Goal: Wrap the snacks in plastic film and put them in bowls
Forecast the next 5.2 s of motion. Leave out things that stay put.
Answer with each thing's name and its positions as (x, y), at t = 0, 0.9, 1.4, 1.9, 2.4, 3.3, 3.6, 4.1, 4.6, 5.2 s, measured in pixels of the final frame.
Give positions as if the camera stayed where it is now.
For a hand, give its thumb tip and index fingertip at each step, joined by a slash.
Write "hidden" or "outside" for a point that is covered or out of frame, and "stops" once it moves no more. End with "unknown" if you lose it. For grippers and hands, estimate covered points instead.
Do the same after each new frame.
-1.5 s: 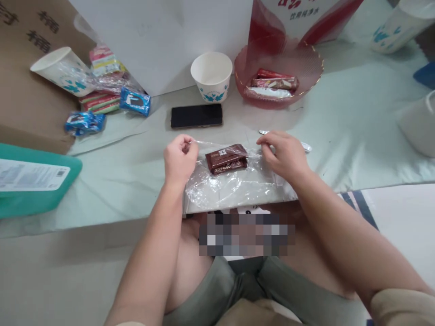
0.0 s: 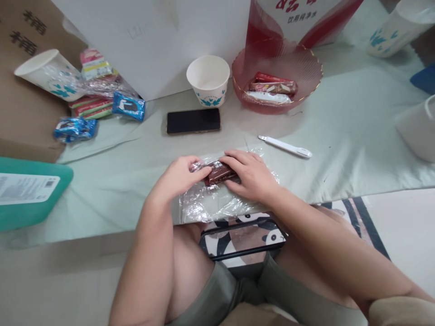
dark brown snack packets: (220, 172) (224, 158) (224, 158) (224, 158) (224, 158) (224, 157) (227, 156) (234, 155) (300, 118) (264, 88)
clear plastic film sheet: (228, 190) (229, 179) (230, 176) (230, 175) (231, 175) (230, 175) (228, 177) (218, 179) (233, 171) (235, 169)
left hand: (210, 167)/(205, 171) (203, 153)/(204, 159) (204, 152)/(204, 159) (205, 152)/(204, 159) (205, 152)/(205, 160) (208, 146)/(204, 159) (217, 143)/(217, 152) (219, 153)/(209, 154) (208, 153)/(199, 147) (212, 153)/(204, 149)
right hand: (228, 179)/(218, 161) (258, 131)/(254, 132) (255, 140)/(254, 129) (268, 131)/(267, 128) (270, 135)/(266, 135) (235, 167)/(225, 148) (234, 164)/(223, 142) (225, 170)/(232, 152) (283, 118)/(276, 119) (302, 88)/(296, 99)

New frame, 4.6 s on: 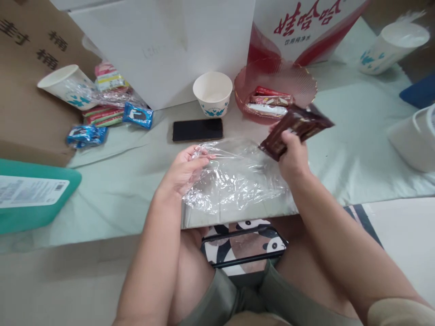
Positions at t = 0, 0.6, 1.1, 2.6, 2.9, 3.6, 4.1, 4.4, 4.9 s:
dark brown snack packets: (296, 129) (262, 102) stops
clear plastic film sheet: (235, 177) (237, 176) (229, 171) (223, 159) (225, 162) (220, 166) (216, 176) stops
left hand: (211, 161)/(203, 155) (215, 161)/(208, 157) (199, 151)/(196, 151) (191, 168)/(189, 168) (181, 156)/(179, 163) (177, 160)/(177, 167) (184, 168)/(181, 179) (183, 166)/(182, 173) (176, 174)/(171, 184)
right hand: (280, 129)/(275, 129) (297, 104)/(292, 113) (235, 197)/(222, 176) (257, 160)/(261, 152) (264, 152)/(267, 157) (258, 160)/(261, 168) (249, 180)/(249, 176) (245, 176)/(267, 186) (249, 170)/(263, 183)

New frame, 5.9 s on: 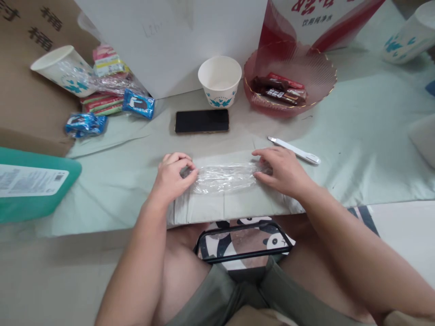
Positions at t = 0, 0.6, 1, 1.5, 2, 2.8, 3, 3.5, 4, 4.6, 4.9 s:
clear plastic film sheet: (224, 177) (223, 199) (226, 194) (231, 161) (230, 175) (237, 183) (236, 184) (236, 186) (232, 187) (231, 187) (242, 190)
left hand: (194, 169)/(193, 171) (209, 184)/(215, 178) (228, 191)/(226, 184) (223, 166)/(216, 163) (230, 173)/(232, 162) (221, 169)/(222, 170) (223, 166)/(216, 163) (218, 162)/(208, 157) (229, 166)/(221, 165) (218, 156)/(210, 161) (222, 168)/(222, 160)
right hand: (257, 171)/(251, 157) (254, 177)/(255, 177) (248, 168)/(246, 152) (234, 173)/(231, 176) (245, 171)/(230, 170) (256, 159)/(257, 159) (256, 159)/(257, 157) (253, 159)/(251, 160) (250, 164)/(246, 166) (255, 162)/(251, 166) (257, 161)/(254, 166)

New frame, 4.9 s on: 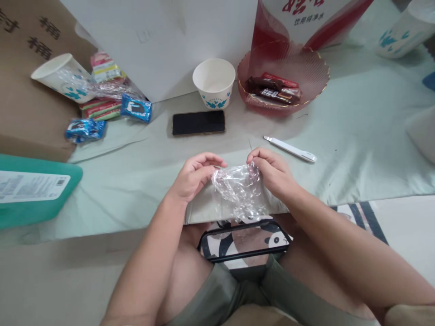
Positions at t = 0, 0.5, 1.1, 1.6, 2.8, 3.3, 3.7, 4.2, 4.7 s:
clear plastic film sheet: (238, 190) (244, 193) (237, 187) (226, 183) (227, 182) (232, 175) (233, 174) (230, 176) (236, 164)
left hand: (217, 168)/(217, 161) (227, 178)/(222, 175) (221, 169)/(211, 166) (217, 160)/(201, 159) (221, 167)/(214, 155) (228, 168)/(225, 162) (227, 168)/(225, 165) (215, 163)/(218, 170) (226, 164)/(225, 159)
right hand: (252, 161)/(249, 166) (251, 159)/(249, 164) (251, 161)/(247, 165) (249, 163)/(243, 166) (236, 175)/(234, 156) (235, 174)/(238, 168) (240, 165)/(240, 166) (244, 160)/(246, 165) (242, 171)/(250, 168)

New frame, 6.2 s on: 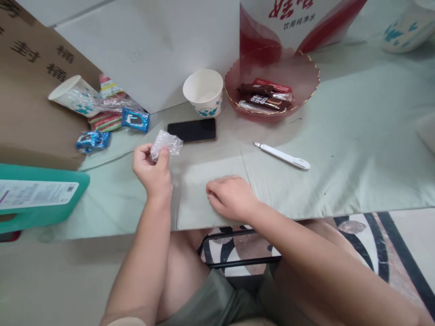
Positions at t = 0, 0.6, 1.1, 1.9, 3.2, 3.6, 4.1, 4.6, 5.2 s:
clear plastic film sheet: (167, 144) (193, 71) hidden hidden hidden hidden hidden hidden hidden
blue snack packet: (136, 120) (136, 120) (136, 120) (136, 120) (228, 154) (220, 145) (232, 144) (216, 141) (240, 159)
crinkled clear plastic wrap: hidden hidden hidden hidden (209, 152) (210, 139) (231, 140) (213, 137) (239, 156)
white utility knife: (283, 156) (283, 156) (283, 156) (283, 156) (283, 156) (283, 156) (254, 159) (261, 159) (269, 154)
left hand: (168, 147)/(153, 151) (192, 93)/(191, 77) (182, 97)/(180, 94) (131, 161)/(119, 181) (202, 156)/(200, 146) (214, 147)/(203, 133) (238, 154)/(221, 139) (216, 144)/(198, 141) (232, 158)/(226, 162)
right hand: (211, 194)/(211, 197) (212, 198)/(210, 198) (210, 198)/(208, 199) (181, 193)/(184, 193) (217, 156)/(210, 154) (264, 161)/(268, 149) (257, 166)/(254, 170) (261, 162)/(260, 163) (244, 170)/(244, 162)

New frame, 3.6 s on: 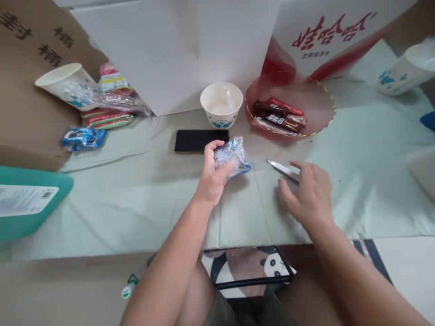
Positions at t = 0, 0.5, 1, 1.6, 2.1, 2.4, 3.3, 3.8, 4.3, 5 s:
blue snack packet: (232, 158) (244, 157) (228, 153) (251, 173) (256, 174) (255, 178) (257, 178) (259, 179) (256, 175) (250, 174)
crinkled clear plastic wrap: (232, 154) (253, 156) (235, 152) (259, 173) (262, 175) (263, 177) (262, 171) (267, 169) (257, 169) (229, 164)
white utility knife: (289, 173) (274, 178) (278, 177) (290, 175) stops
left hand: (238, 163)/(223, 146) (261, 172)/(241, 154) (239, 159)/(217, 153) (251, 175)/(244, 178) (251, 176)/(249, 166) (252, 169)/(247, 168) (246, 163)/(243, 170) (250, 161)/(243, 169) (255, 170)/(252, 163) (222, 155)/(210, 140)
right hand: (282, 180)/(284, 168) (278, 186)/(272, 189) (278, 181)/(274, 181) (263, 188)/(262, 180) (283, 182)/(273, 178) (271, 184)/(272, 184) (278, 185)/(279, 188) (282, 180)/(285, 185) (280, 187)/(280, 181) (270, 185)/(266, 179)

